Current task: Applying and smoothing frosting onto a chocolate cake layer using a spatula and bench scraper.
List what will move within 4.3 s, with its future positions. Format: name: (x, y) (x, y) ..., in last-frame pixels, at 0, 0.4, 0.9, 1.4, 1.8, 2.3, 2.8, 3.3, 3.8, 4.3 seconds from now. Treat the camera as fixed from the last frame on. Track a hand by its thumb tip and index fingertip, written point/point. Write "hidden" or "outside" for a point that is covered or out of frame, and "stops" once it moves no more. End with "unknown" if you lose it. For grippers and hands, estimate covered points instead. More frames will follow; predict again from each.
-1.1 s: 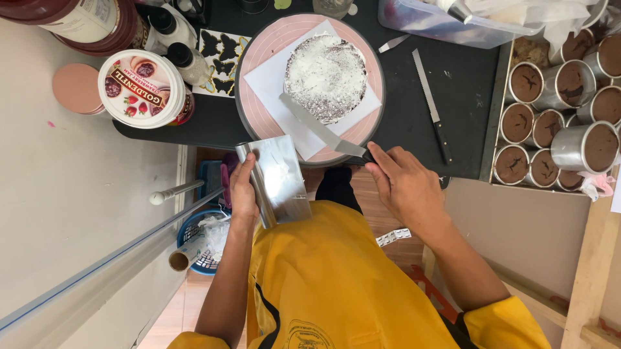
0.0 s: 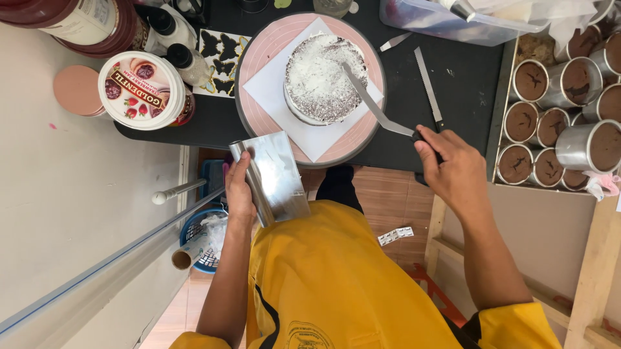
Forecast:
offset spatula with black handle: (387, 123) (369, 140) (340, 153) (351, 146) (376, 103) (345, 146) (363, 158) (345, 184) (360, 162) (367, 155)
metal bench scraper: (273, 178) (277, 181) (280, 186) (282, 186) (283, 188) (259, 186) (272, 178) (270, 180) (288, 183) (286, 173)
left hand: (247, 156)/(246, 151) (252, 159)/(254, 157) (256, 160)/(258, 159) (261, 161)/(264, 161) (262, 162)/(264, 160) (222, 160)/(233, 169) (235, 138)/(250, 155) (264, 150)/(289, 155) (253, 140)/(267, 155) (249, 144)/(262, 151)
right hand: (418, 142)/(418, 129) (398, 158)/(398, 143) (383, 161)/(378, 148) (392, 156)/(388, 142) (410, 121)/(407, 111) (382, 156)/(371, 144) (397, 170)/(393, 154) (373, 192)/(376, 186) (393, 181)/(394, 168) (405, 165)/(402, 168)

